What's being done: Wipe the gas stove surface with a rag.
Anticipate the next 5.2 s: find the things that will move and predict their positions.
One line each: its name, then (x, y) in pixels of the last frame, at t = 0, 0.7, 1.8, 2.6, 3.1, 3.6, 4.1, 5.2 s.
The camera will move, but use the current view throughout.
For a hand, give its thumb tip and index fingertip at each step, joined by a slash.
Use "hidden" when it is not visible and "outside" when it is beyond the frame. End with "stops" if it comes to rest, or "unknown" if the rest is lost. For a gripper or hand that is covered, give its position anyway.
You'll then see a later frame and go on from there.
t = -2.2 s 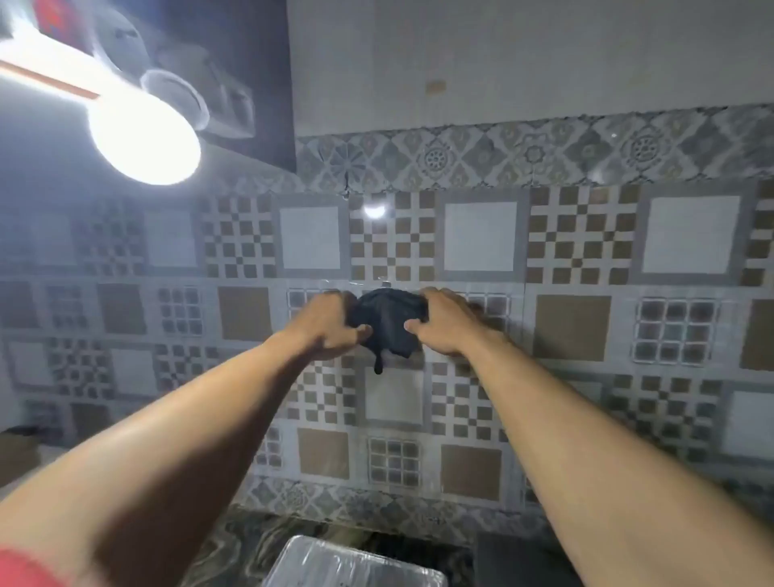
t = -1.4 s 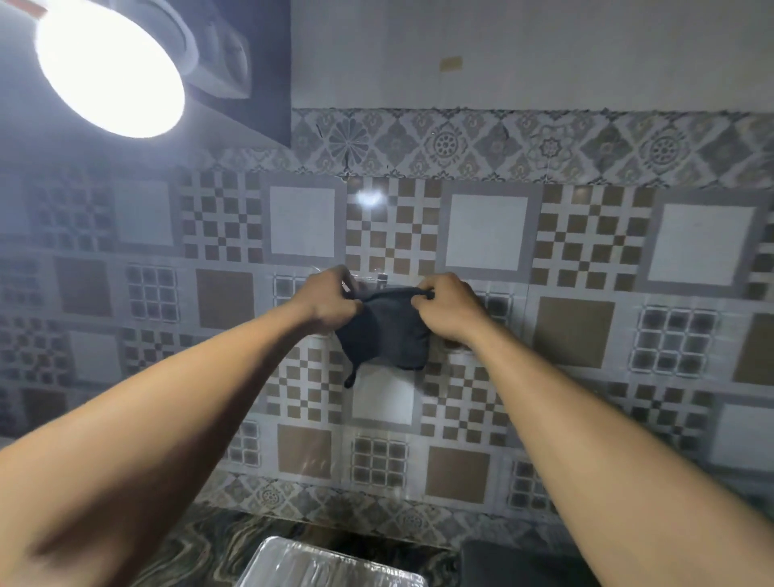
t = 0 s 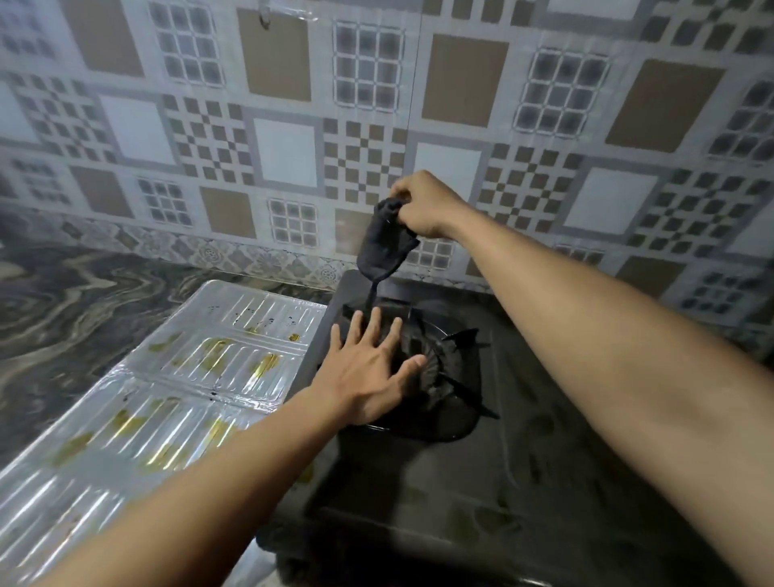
dark gray rag: (386, 242) (361, 283) (453, 306) (478, 316) (454, 309) (504, 312) (575, 315) (495, 350)
left hand: (421, 357)/(398, 315) (421, 351)/(390, 309) (445, 334)/(405, 296) (458, 335)/(435, 302) (455, 333)/(430, 296) (459, 333)/(436, 294) (483, 348)/(472, 305) (469, 352)/(469, 313)
right hand: (411, 214)/(389, 215) (362, 284)/(346, 268) (460, 308)/(442, 292) (492, 329)/(452, 311) (482, 317)/(434, 304) (513, 325)/(485, 310) (577, 322)/(582, 301) (505, 355)/(500, 331)

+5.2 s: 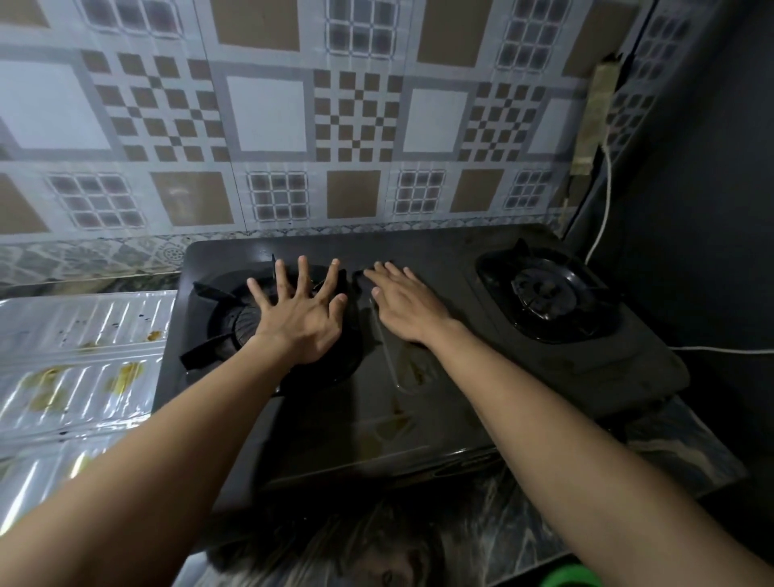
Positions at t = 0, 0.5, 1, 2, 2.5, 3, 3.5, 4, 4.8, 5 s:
dark gray rag: (368, 284) (433, 291) (414, 321) (362, 414) (453, 377) (529, 362) (525, 368) (618, 358) (641, 328) (638, 320)
left hand: (342, 294)/(333, 257) (352, 302)/(342, 265) (351, 318)/(347, 281) (355, 324)/(355, 289) (392, 332)/(373, 289) (470, 336)/(451, 294) (471, 344)/(447, 301) (472, 345)/(450, 306) (466, 329)/(441, 291) (464, 329)/(437, 289)
right hand: (377, 286)/(368, 266) (440, 298)/(439, 275) (421, 334)/(417, 309) (366, 431)/(354, 397) (465, 389)/(464, 351) (537, 376)/(537, 349) (541, 381)/(537, 354) (638, 370)/(632, 354) (655, 334)/(646, 325) (653, 323)/(639, 313)

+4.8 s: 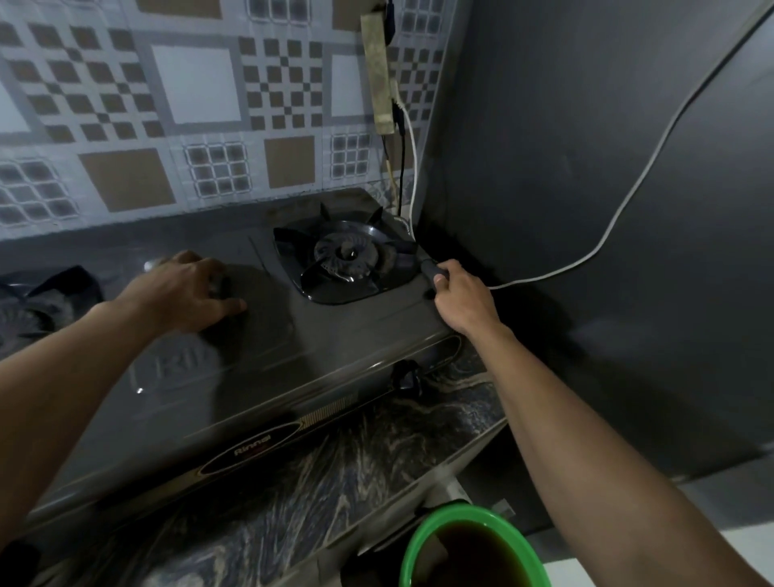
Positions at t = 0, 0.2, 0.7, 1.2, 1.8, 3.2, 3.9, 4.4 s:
dark gray rag: (432, 272) (432, 265) (404, 232) (352, 194) (325, 190) (205, 241) (199, 342) outside
left hand: (244, 306)/(224, 270) (246, 306)/(223, 269) (247, 305)/(224, 262) (238, 306)/(228, 262) (210, 304)/(193, 258) (149, 296)/(174, 274) outside outside
right hand: (440, 275)/(439, 269) (440, 265)/(435, 259) (406, 230)/(400, 228) (353, 194)/(348, 188) (329, 194)/(331, 183) (221, 251)/(204, 226) (200, 354)/(209, 321) outside

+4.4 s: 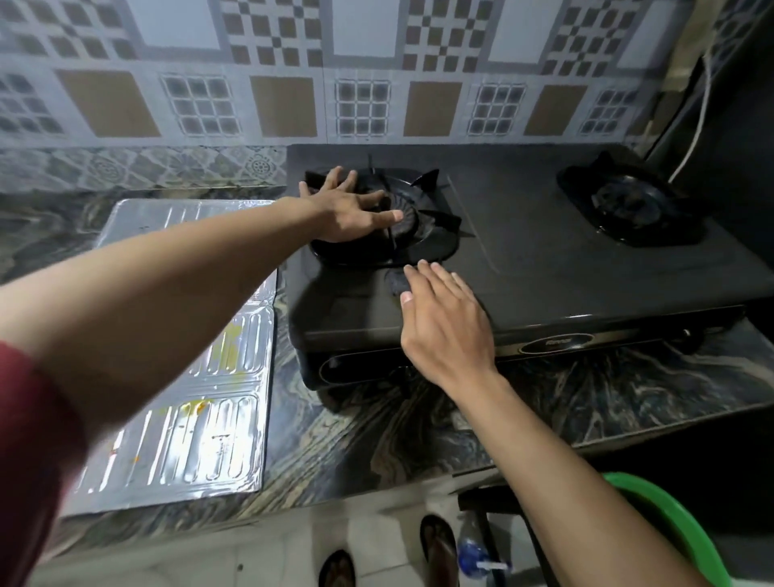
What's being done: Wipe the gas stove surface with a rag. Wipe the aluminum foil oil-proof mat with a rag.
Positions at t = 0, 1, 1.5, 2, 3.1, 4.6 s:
dark gray rag: (400, 283) (304, 404) (382, 252) (297, 235) (75, 191) (171, 238)
left hand: (402, 215)/(382, 194) (370, 181)/(364, 163) (362, 214)/(361, 203) (233, 184)/(229, 171) (10, 165)/(30, 181) (121, 246)/(131, 257)
right hand: (407, 294)/(413, 266) (321, 398)/(293, 391) (393, 197)/(362, 183) (309, 227)/(308, 172) (114, 213)/(99, 174) (161, 193)/(171, 204)

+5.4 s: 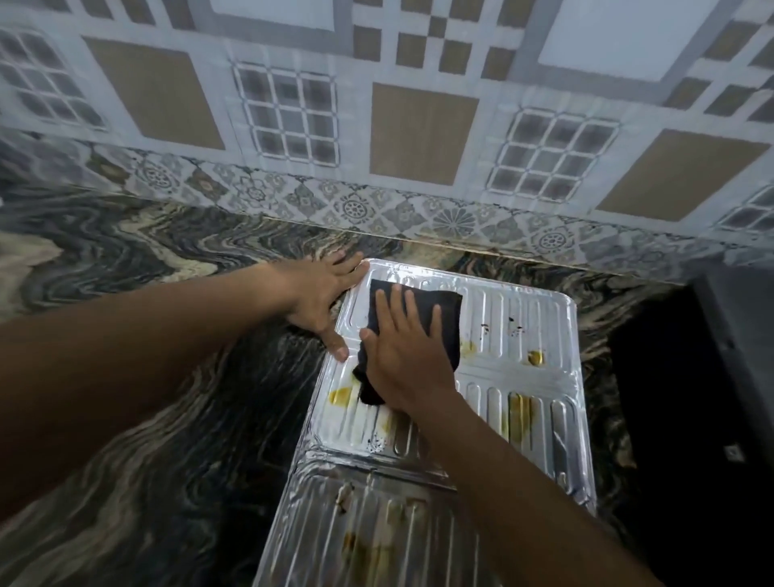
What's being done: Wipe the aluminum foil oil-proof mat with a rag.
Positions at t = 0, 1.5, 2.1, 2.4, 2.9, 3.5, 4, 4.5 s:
dark gray rag: (411, 333) (524, 381) (397, 351) (366, 416) (533, 441) (545, 501) (531, 519) (366, 521)
left hand: (347, 357)/(368, 259) (346, 370)/(366, 282) (312, 404)/(355, 288) (311, 404)/(355, 288) (316, 408)/(356, 290) (314, 495)/(361, 346) (317, 484)/(361, 344) (310, 468)/(357, 342)
right hand: (367, 326)/(382, 286) (504, 371)/(527, 339) (372, 343)/(377, 311) (348, 427)/(331, 396) (525, 431)/(531, 393) (538, 495)/(548, 447) (515, 509)/(533, 459) (341, 530)/(348, 470)

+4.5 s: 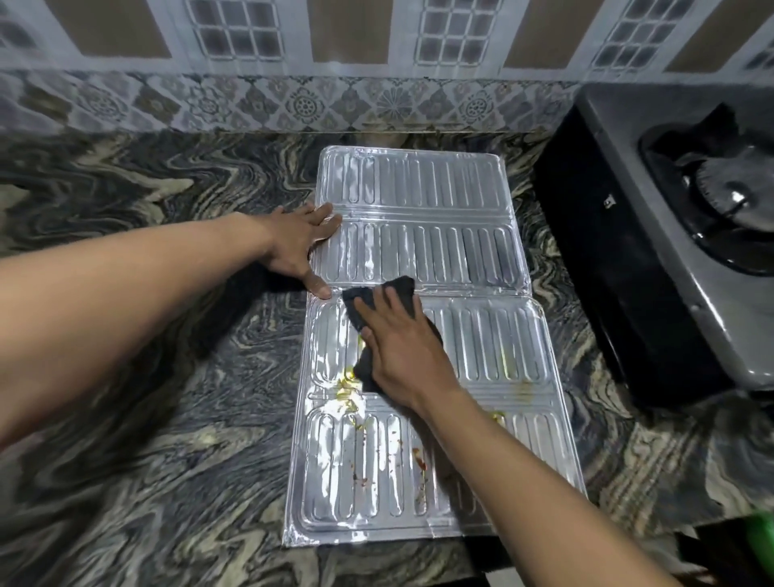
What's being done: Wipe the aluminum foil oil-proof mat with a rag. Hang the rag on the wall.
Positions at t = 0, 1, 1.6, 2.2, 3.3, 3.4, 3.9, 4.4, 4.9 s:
dark gray rag: (382, 321) (453, 328) (517, 333) (344, 406) (520, 403) (482, 411) (449, 466) (544, 462) (574, 472)
left hand: (331, 298)/(339, 214) (337, 293)/(339, 214) (336, 305)/(338, 230) (336, 308)/(338, 232) (338, 323)/(347, 267) (339, 323)/(346, 267) (335, 320)/(345, 266) (382, 353)/(381, 301) (581, 508)/(523, 495)
right hand: (367, 327)/(360, 294) (443, 330)/(439, 287) (506, 332)/(516, 297) (333, 425)/(321, 378) (502, 407)/(514, 365) (463, 423)/(475, 376) (443, 487)/(431, 435) (552, 435)/(530, 396) (560, 436)/(537, 408)

